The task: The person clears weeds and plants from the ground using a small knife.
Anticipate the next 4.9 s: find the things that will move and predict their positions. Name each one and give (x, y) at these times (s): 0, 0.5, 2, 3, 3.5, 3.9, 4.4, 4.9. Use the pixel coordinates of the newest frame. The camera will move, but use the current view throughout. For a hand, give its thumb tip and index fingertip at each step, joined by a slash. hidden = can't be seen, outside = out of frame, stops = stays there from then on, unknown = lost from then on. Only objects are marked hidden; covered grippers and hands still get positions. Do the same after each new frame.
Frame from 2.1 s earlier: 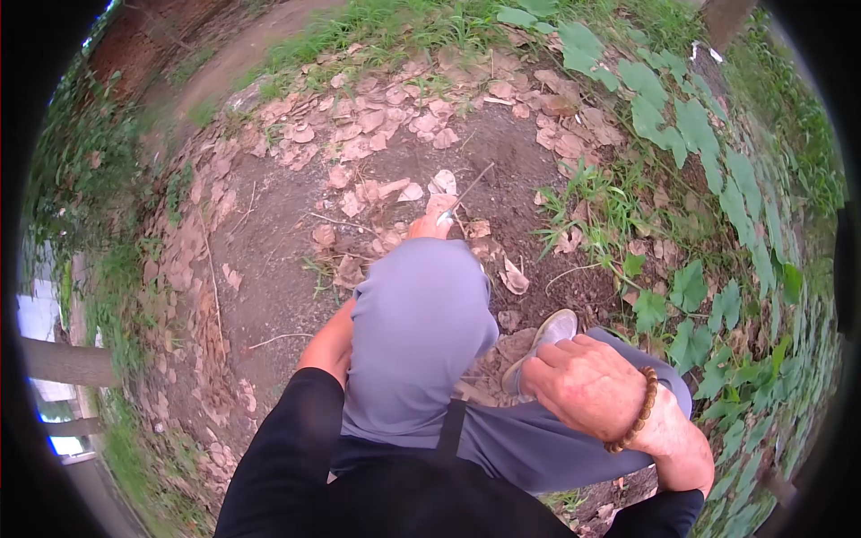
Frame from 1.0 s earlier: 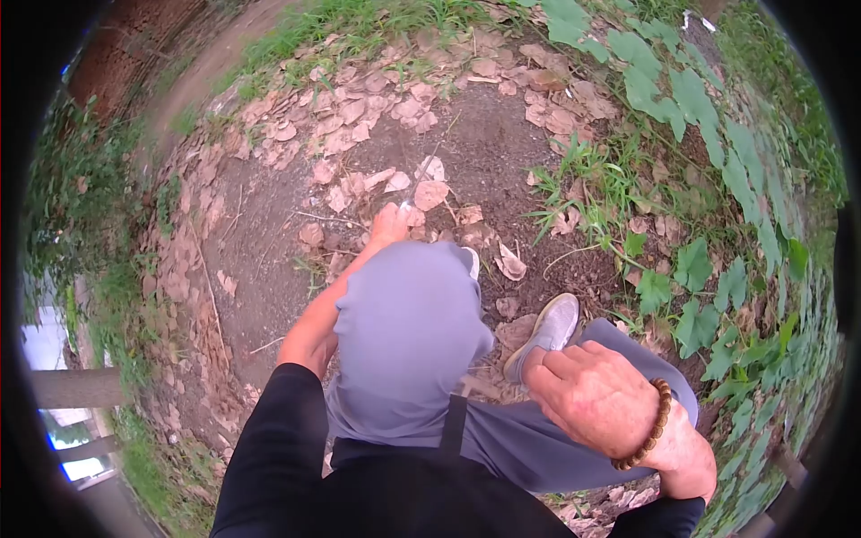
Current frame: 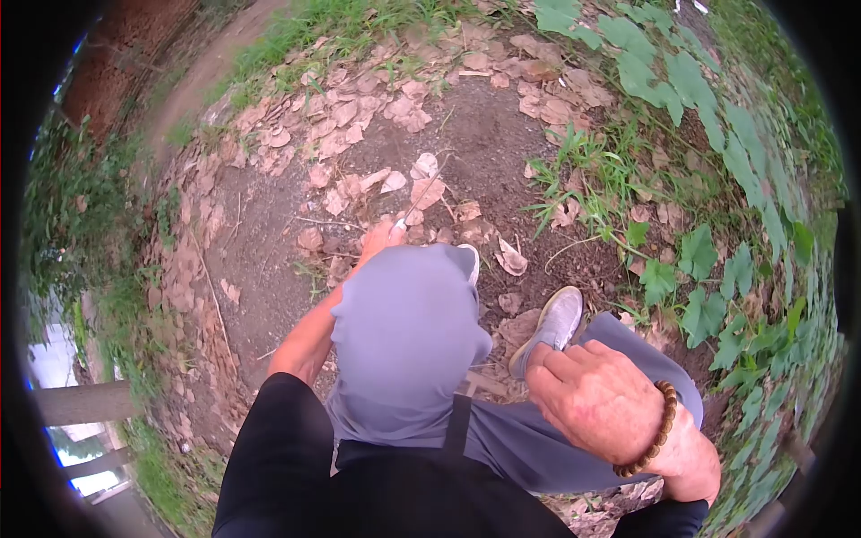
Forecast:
thin weeding knife with white handle: (417, 199) (471, 175) (482, 153) (489, 129) (481, 155) (486, 137) (486, 131) (485, 159)
left hand: (399, 229)/(396, 230) (451, 200)/(446, 194) (466, 178)/(454, 185) (479, 151)/(469, 161) (468, 179)/(457, 189) (476, 166)/(468, 179) (473, 159)/(463, 169) (467, 187)/(453, 191)
right hand: (555, 401)/(555, 393) (558, 393)/(561, 384) (563, 387)/(572, 380) (568, 381)/(577, 372) (565, 384)/(575, 379) (567, 375)/(576, 367) (569, 384)/(581, 379) (569, 387)/(583, 382)

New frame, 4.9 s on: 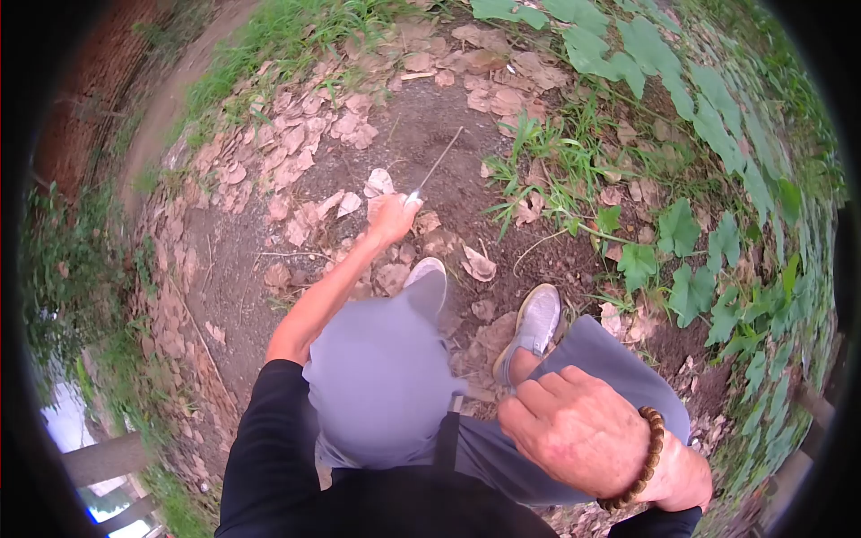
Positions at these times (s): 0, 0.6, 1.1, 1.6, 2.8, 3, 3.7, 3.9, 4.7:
thin weeding knife with white handle: (433, 168) (432, 207) (481, 194) (486, 191) (482, 208) (486, 213) (441, 194) (476, 187) (469, 216)
clump of green grassy weeds: (519, 182) (519, 182) (519, 182) (519, 182) (519, 192) (522, 194) (490, 186) (498, 184) (481, 198)
left hand: (418, 201)/(406, 207) (411, 241)/(400, 242) (467, 225)/(454, 228) (474, 219)/(461, 221) (465, 231)/(454, 229) (470, 235)/(457, 233) (418, 233)/(409, 232) (447, 222)/(436, 224) (438, 249)/(428, 245)
right hand: (520, 426)/(533, 424) (529, 426)/(535, 417) (531, 419)/(537, 412) (529, 423)/(535, 414) stops

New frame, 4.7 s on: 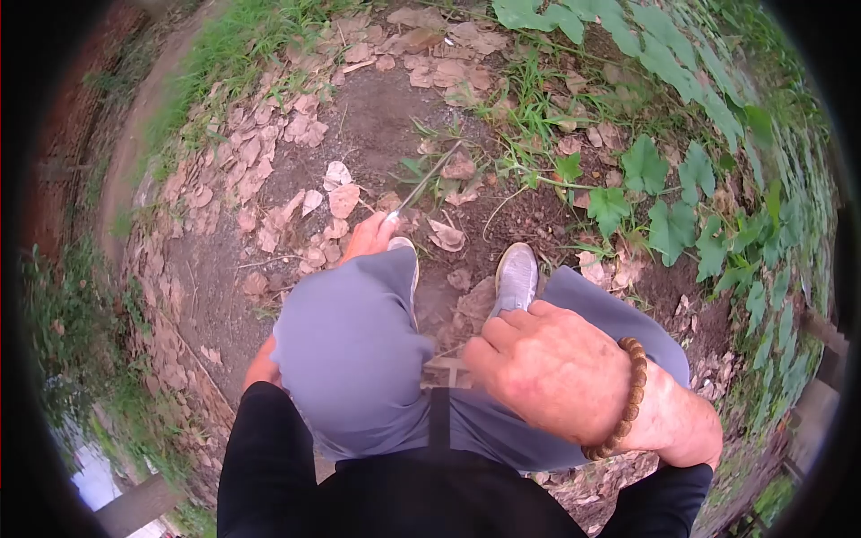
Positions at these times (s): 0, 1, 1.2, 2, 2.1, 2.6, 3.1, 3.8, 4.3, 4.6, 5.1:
thin weeding knife with white handle: (421, 186) (445, 164) (434, 171) (402, 195) (395, 191) (439, 170) (446, 161) (452, 165) (451, 180) (460, 186) (453, 182)
clump of green grassy weeds: (433, 168) (443, 146) (434, 148) (416, 166) (419, 163) (451, 137) (444, 142) stops
left hand: (396, 224)/(386, 223) (425, 197)/(418, 204) (421, 203)/(413, 209) (387, 228)/(382, 231) (376, 226)/(373, 229) (424, 203)/(414, 207) (430, 193)/(418, 195) (432, 198)/(424, 203) (430, 208)/(420, 211) (435, 213)/(426, 219) (430, 204)/(421, 208)
right hand: (500, 377)/(504, 367) (495, 372)/(499, 361) (490, 363)/(487, 356) (472, 379)/(470, 370) (464, 378)/(462, 369) (486, 362)/(485, 354) (488, 362)/(485, 351) (489, 355)/(486, 348) (492, 361)/(500, 354) (491, 355)/(492, 349) (476, 366)/(472, 353)

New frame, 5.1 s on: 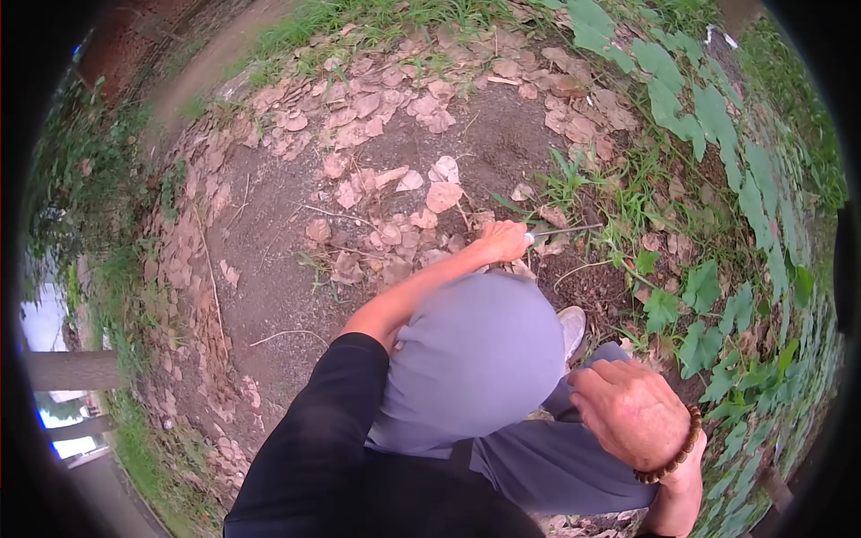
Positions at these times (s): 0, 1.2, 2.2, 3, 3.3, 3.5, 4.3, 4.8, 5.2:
thin weeding knife with white handle: (557, 231) (548, 234) (550, 235) (539, 226) (531, 231) (557, 240) (547, 236) (559, 242) (529, 238)
clump of green grassy weeds: (561, 186) (561, 186) (561, 186) (550, 200) (548, 208) (556, 206) (558, 208) (555, 208) (547, 218)
left hand: (530, 241)/(517, 240) (519, 246)/(507, 244) (516, 249)/(504, 246) (505, 244)/(492, 244) (491, 252)/(479, 252) (526, 249)/(513, 244) (514, 252)/(502, 251) (527, 252)/(515, 247) (494, 256)/(481, 256)
right hand: (582, 403)/(585, 391) (590, 394)/(597, 392) (599, 399)/(605, 391) (604, 396)/(607, 390) (601, 403)/(606, 397) (602, 403)/(606, 396) (607, 400)/(610, 397) (596, 394)/(600, 390) (602, 399)/(605, 393)

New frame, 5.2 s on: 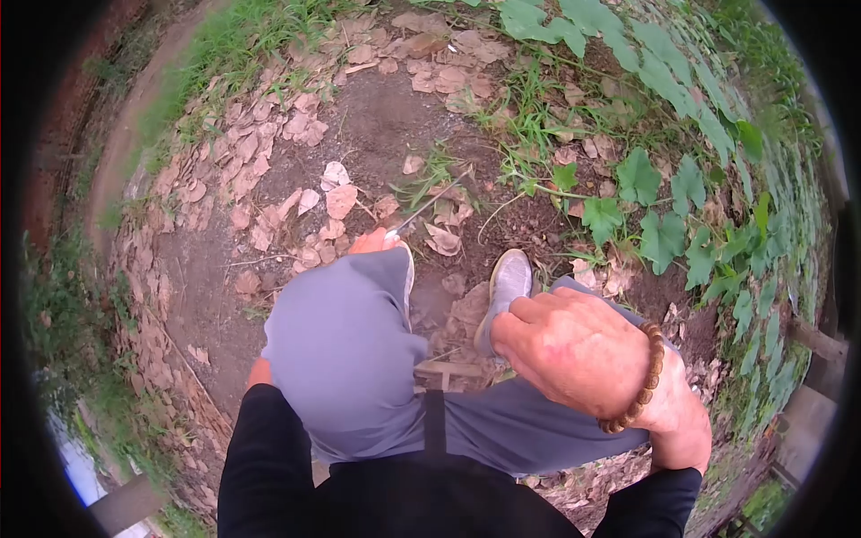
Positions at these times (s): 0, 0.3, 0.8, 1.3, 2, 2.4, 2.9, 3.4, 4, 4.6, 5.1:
thin weeding knife with white handle: (425, 206) (449, 195) (417, 200) (449, 196) (442, 197) (457, 196) (416, 225) (404, 207) (370, 223) (436, 220) (341, 224)
clump of green grassy weeds: (433, 179) (439, 165) (434, 182) (443, 160) (441, 163) (442, 164) (439, 162) (412, 183) (374, 193) (356, 209) (365, 195)
left hand: (397, 238)/(387, 242) (417, 222)/(405, 225) (392, 236)/(386, 237) (417, 220)/(408, 222) (410, 227)/(399, 230) (428, 221)/(416, 222) (403, 237)/(391, 237) (379, 236)/(369, 239) (361, 241)/(350, 241) (374, 271)/(365, 262) (322, 247)/(312, 251)
right hand: (519, 349)/(521, 342) (513, 352)/(517, 345) (529, 355)/(525, 346) (534, 348)/(532, 337) (531, 351)/(535, 343) (528, 351)/(532, 343) (513, 355)/(520, 347) (520, 351)/(524, 345) (481, 369)/(487, 365) (489, 366)/(493, 361) (506, 373)/(506, 366)

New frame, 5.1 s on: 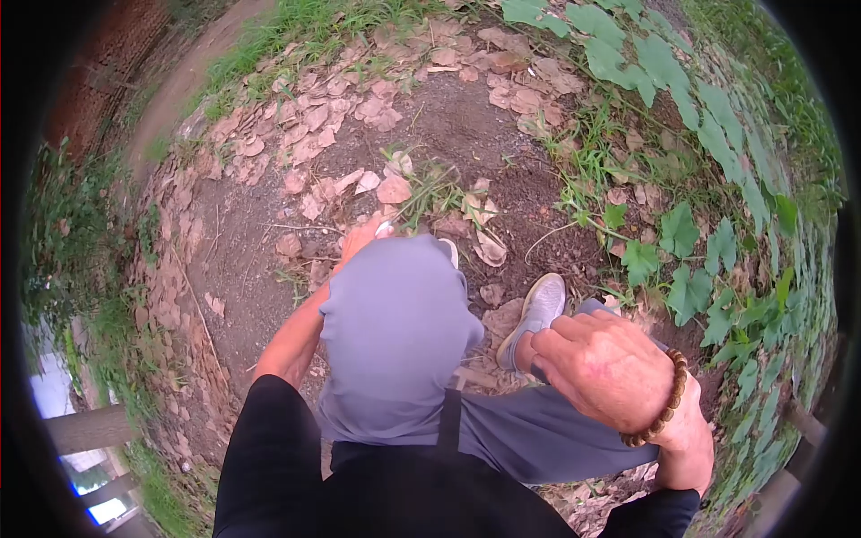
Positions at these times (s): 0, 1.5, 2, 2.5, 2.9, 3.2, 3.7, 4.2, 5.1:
thin weeding knife with white handle: (400, 211) (483, 198) (469, 185) (475, 204) (473, 200) (447, 195) (332, 232) (348, 228) (386, 215)
clump of green grassy weeds: (428, 190) (418, 176) (418, 176) (418, 176) (418, 176) (418, 176) (329, 197) (352, 192) (323, 197)
left hand: (376, 228)/(365, 230) (456, 224)/(443, 226) (448, 215)/(438, 219) (446, 236)/(437, 237) (442, 235)/(432, 237) (424, 232)/(417, 238) (332, 258)/(332, 268) (349, 260)/(349, 268) (372, 249)/(366, 261)
right hand: (559, 368)/(562, 360) (556, 360)/(562, 355) (558, 374)/(565, 366) (562, 368)/(570, 361) (560, 367)/(564, 359) (548, 362)/(558, 357) (545, 368)/(548, 362) (544, 356)/(551, 348) (543, 356)/(553, 350)

